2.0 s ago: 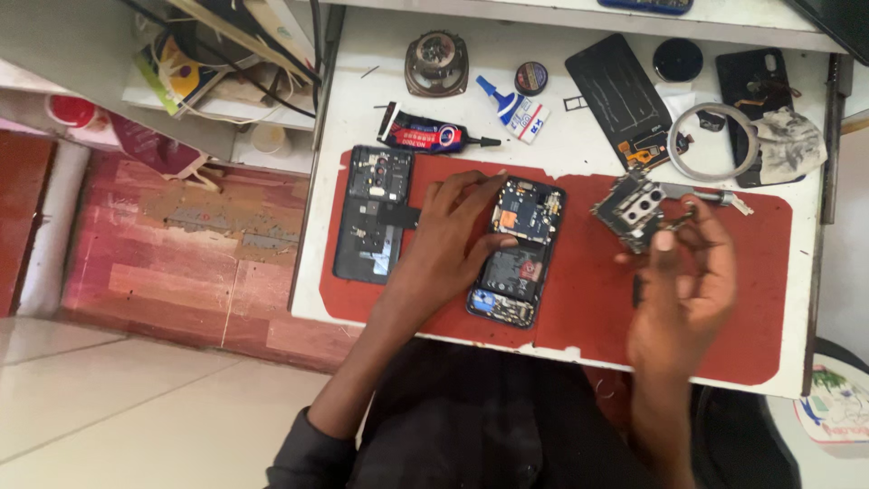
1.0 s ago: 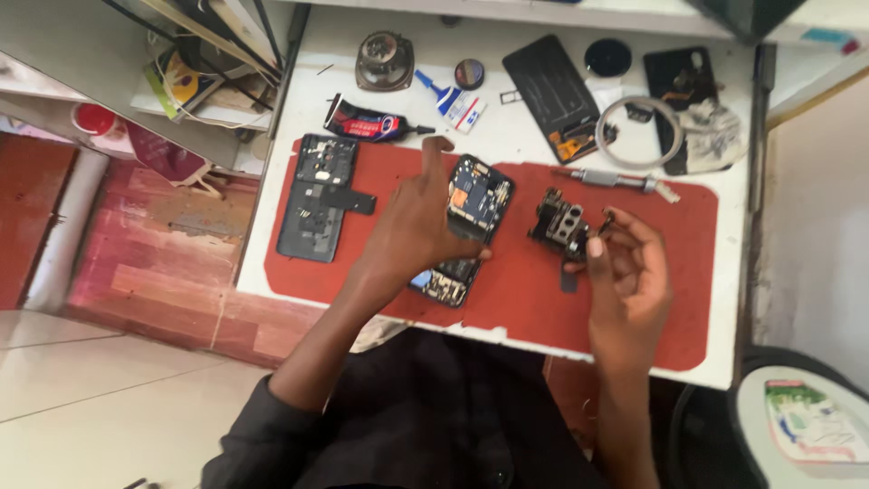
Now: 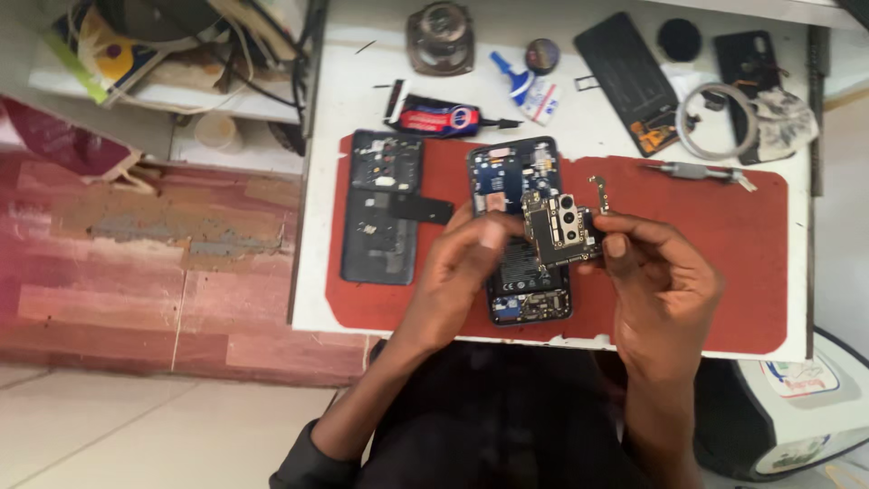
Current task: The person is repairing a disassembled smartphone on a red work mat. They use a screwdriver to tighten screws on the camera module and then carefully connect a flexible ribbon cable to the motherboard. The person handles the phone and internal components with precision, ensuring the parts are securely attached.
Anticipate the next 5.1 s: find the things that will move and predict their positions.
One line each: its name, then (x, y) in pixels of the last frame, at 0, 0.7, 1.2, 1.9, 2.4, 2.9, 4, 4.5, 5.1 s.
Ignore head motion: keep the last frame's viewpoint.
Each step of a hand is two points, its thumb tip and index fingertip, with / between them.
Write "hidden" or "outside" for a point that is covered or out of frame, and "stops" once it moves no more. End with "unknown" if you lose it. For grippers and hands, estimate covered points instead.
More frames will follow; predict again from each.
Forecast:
opened smartphone body with battery: (520, 231) (518, 238) (560, 271) (544, 273) (531, 271) (531, 278) (533, 283) stops
motherboard with camera module: (562, 227) (560, 253) (548, 290) (534, 278) (533, 283) (569, 246) (542, 241) (539, 239) (545, 250)
left hand: (499, 246)/(521, 244) (520, 259)/(533, 257) (535, 292)/(508, 199) (515, 290)/(528, 228) (506, 289)/(484, 199) (519, 260)/(493, 190) (496, 277)/(497, 198) stops
right hand: (611, 241)/(607, 220) (611, 260)/(606, 263) (567, 321)/(571, 316) (557, 302)/(563, 292) (566, 315)/(592, 258) (594, 282)/(611, 259) (569, 268)/(594, 230) (564, 267)/(606, 215) (586, 248)/(601, 228)

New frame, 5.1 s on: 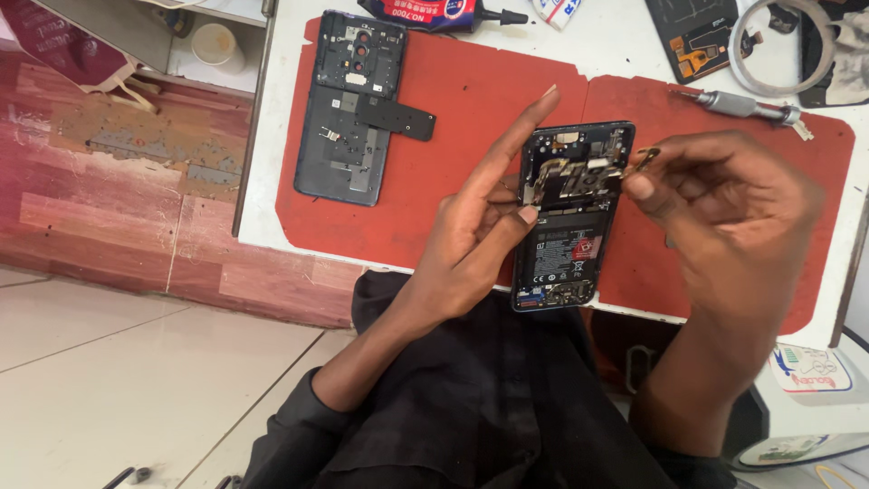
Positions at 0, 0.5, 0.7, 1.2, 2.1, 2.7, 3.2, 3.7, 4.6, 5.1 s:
opened smartphone body with battery: (570, 217) (571, 220) (570, 220) (571, 222) (570, 220) (570, 219) (568, 218) (568, 222) (558, 228) (562, 233)
motherboard with camera module: (581, 178) (584, 176) (591, 176) (589, 161) (585, 172) (581, 184) (579, 184) (581, 184) (571, 182) (576, 197)
left hand: (525, 212)/(532, 106) (525, 218)/(535, 108) (523, 219)/(534, 109) (528, 217)/(533, 116) (530, 216)/(537, 118) (530, 215)/(536, 117) (528, 215)/(536, 121) (532, 212)/(551, 129) (542, 186)/(554, 144) (553, 199)/(557, 168)
right hand: (635, 176)/(657, 150) (635, 175)/(659, 149) (646, 174)/(670, 146) (640, 162)/(672, 136) (637, 179)/(657, 150) (628, 176)/(643, 158) (629, 177)/(646, 150) (630, 185)/(644, 157) (614, 190)/(633, 138) (632, 179)/(649, 153)

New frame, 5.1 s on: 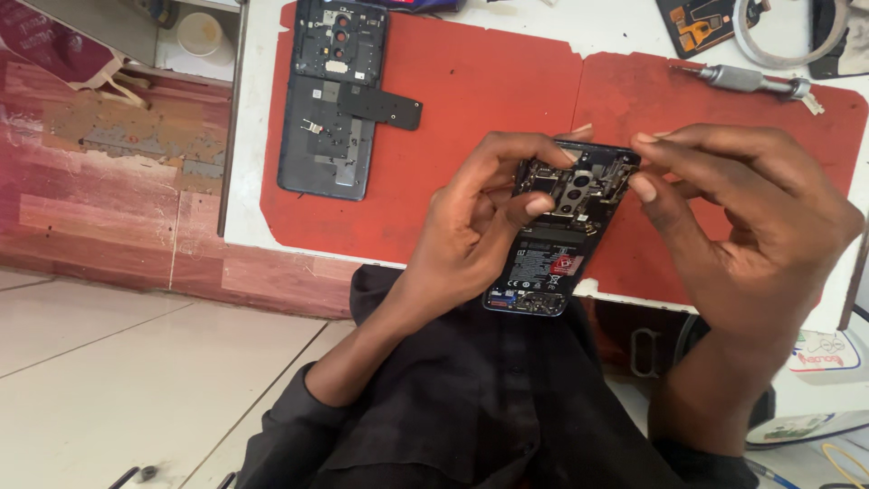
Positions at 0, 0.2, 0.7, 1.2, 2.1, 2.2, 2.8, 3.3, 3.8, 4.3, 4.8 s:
opened smartphone body with battery: (559, 230) (562, 227) (560, 224) (563, 191) (568, 187) (567, 186) (568, 190) (568, 189) (565, 190) (561, 187) (549, 186)
motherboard with camera module: (574, 190) (577, 188) (573, 178) (570, 140) (575, 159) (574, 158) (574, 161) (574, 152) (571, 144) (566, 138) (553, 132)
silver precision screwdriver: (741, 79) (741, 79) (741, 79) (759, 96) (713, 174) (710, 179) (692, 174) (684, 164) (685, 162) (789, 148) (746, 157)
left hand: (549, 194)/(554, 159) (556, 201)/(557, 163) (554, 186)/(545, 141) (547, 151)/(535, 97) (558, 186)/(539, 130) (558, 186)/(540, 131) (557, 188)/(539, 133) (562, 184)/(538, 123) (563, 179)/(538, 107) (563, 170)/(536, 85) (549, 152)/(513, 53)
right hand: (636, 169)/(654, 140) (637, 178)/(649, 144) (829, 125)/(861, 82) (765, 112)/(795, 98) (753, 212)/(758, 168) (745, 216)/(751, 179) (750, 192)/(718, 156) (730, 186)/(729, 157) (707, 181)/(721, 155) (803, 176)/(819, 149) (754, 189)/(781, 159)

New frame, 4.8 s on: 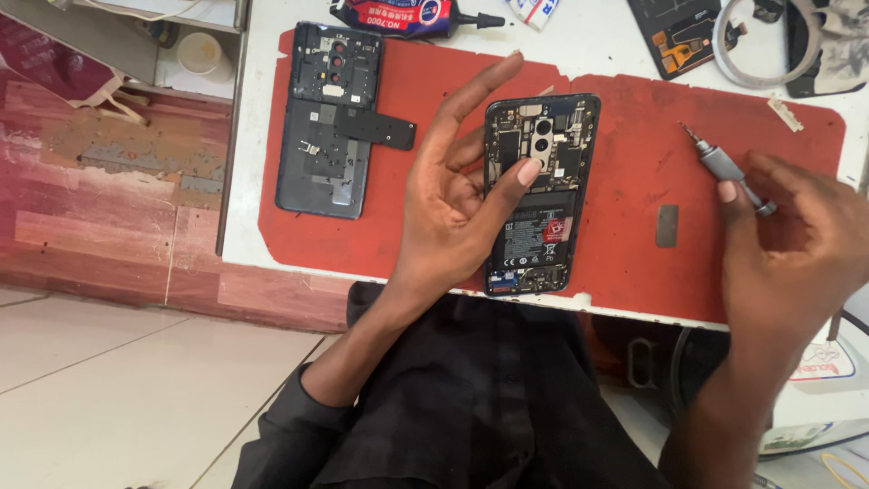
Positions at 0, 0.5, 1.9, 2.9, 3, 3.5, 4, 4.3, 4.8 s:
left hand: (537, 164)/(501, 72) (532, 168)/(503, 76) (532, 159)/(513, 81) (535, 158)/(520, 79) (535, 160)/(523, 82) (534, 161)/(519, 81) (534, 160)/(516, 79) (532, 155)/(507, 71) (561, 222)/(551, 151)
right hand: (732, 199)/(756, 171) (581, 164)/(577, 102) (571, 132)/(557, 105) (578, 133)/(559, 109) (581, 134)/(562, 112) (583, 133)/(559, 107) (574, 136)/(556, 112) (575, 131)/(553, 110) (580, 145)/(567, 109)

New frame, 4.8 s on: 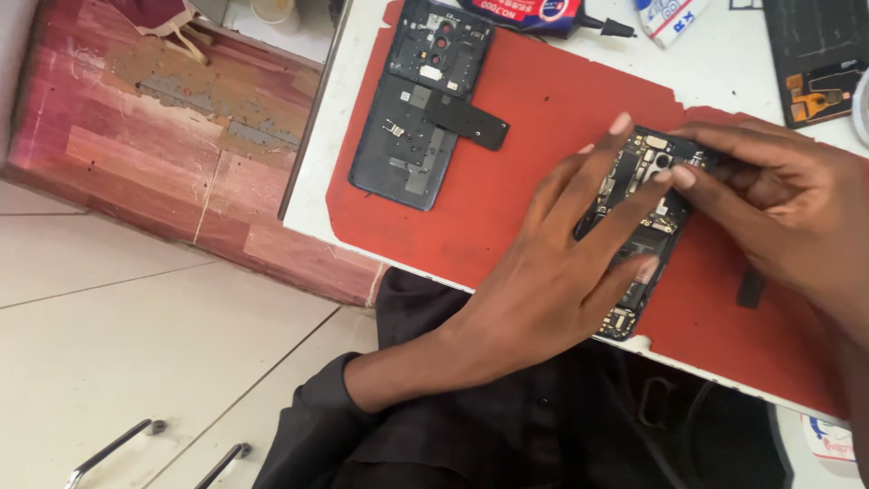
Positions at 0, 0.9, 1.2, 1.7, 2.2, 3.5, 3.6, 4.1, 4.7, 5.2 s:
left hand: (652, 259)/(665, 183) (611, 281)/(614, 176) (597, 231)/(626, 155) (602, 243)/(604, 202) (607, 240)/(618, 193) (603, 243)/(623, 182) (590, 243)/(626, 181) (598, 236)/(626, 179) (608, 241)/(626, 179) (600, 236)/(624, 180)
right hand: (684, 177)/(676, 136) (652, 206)/(635, 173) (656, 180)/(653, 160) (666, 187)/(654, 171) (686, 159)/(695, 135) (686, 277)/(663, 229) (679, 280)/(663, 230) (652, 257)/(660, 213) (646, 267)/(639, 222) (680, 282)/(649, 225)

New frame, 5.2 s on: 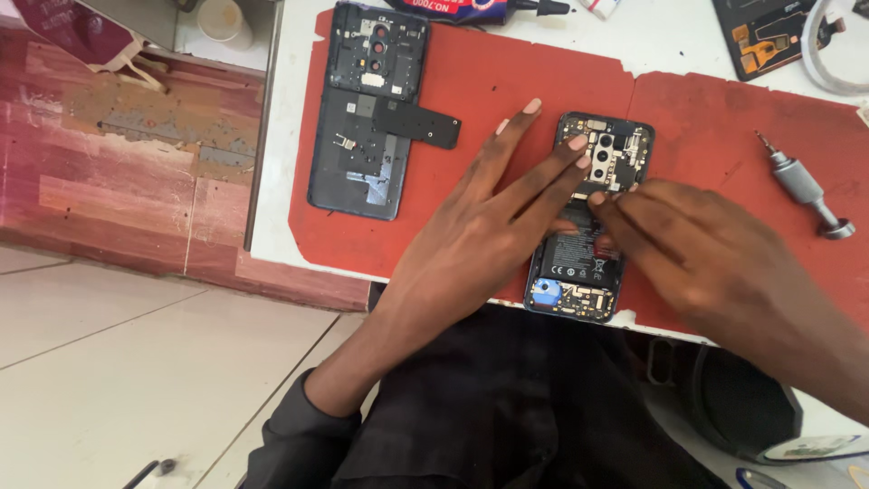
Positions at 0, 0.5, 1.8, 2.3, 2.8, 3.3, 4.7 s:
opened smartphone body with battery: (588, 219) (588, 219) (588, 219) (588, 219) (588, 219) (591, 225) (611, 277)
left hand: (562, 224)/(576, 164) (567, 227)/(576, 162) (568, 231)/(563, 166) (565, 226)/(562, 167) (506, 203)/(565, 150) (538, 190)/(568, 89) (592, 290)/(637, 283)
right hand: (650, 256)/(610, 204) (641, 255)/(598, 203) (632, 250)/(596, 196) (621, 231)/(597, 190) (645, 241)/(604, 194) (506, 286)/(579, 205) (647, 299)/(633, 262)

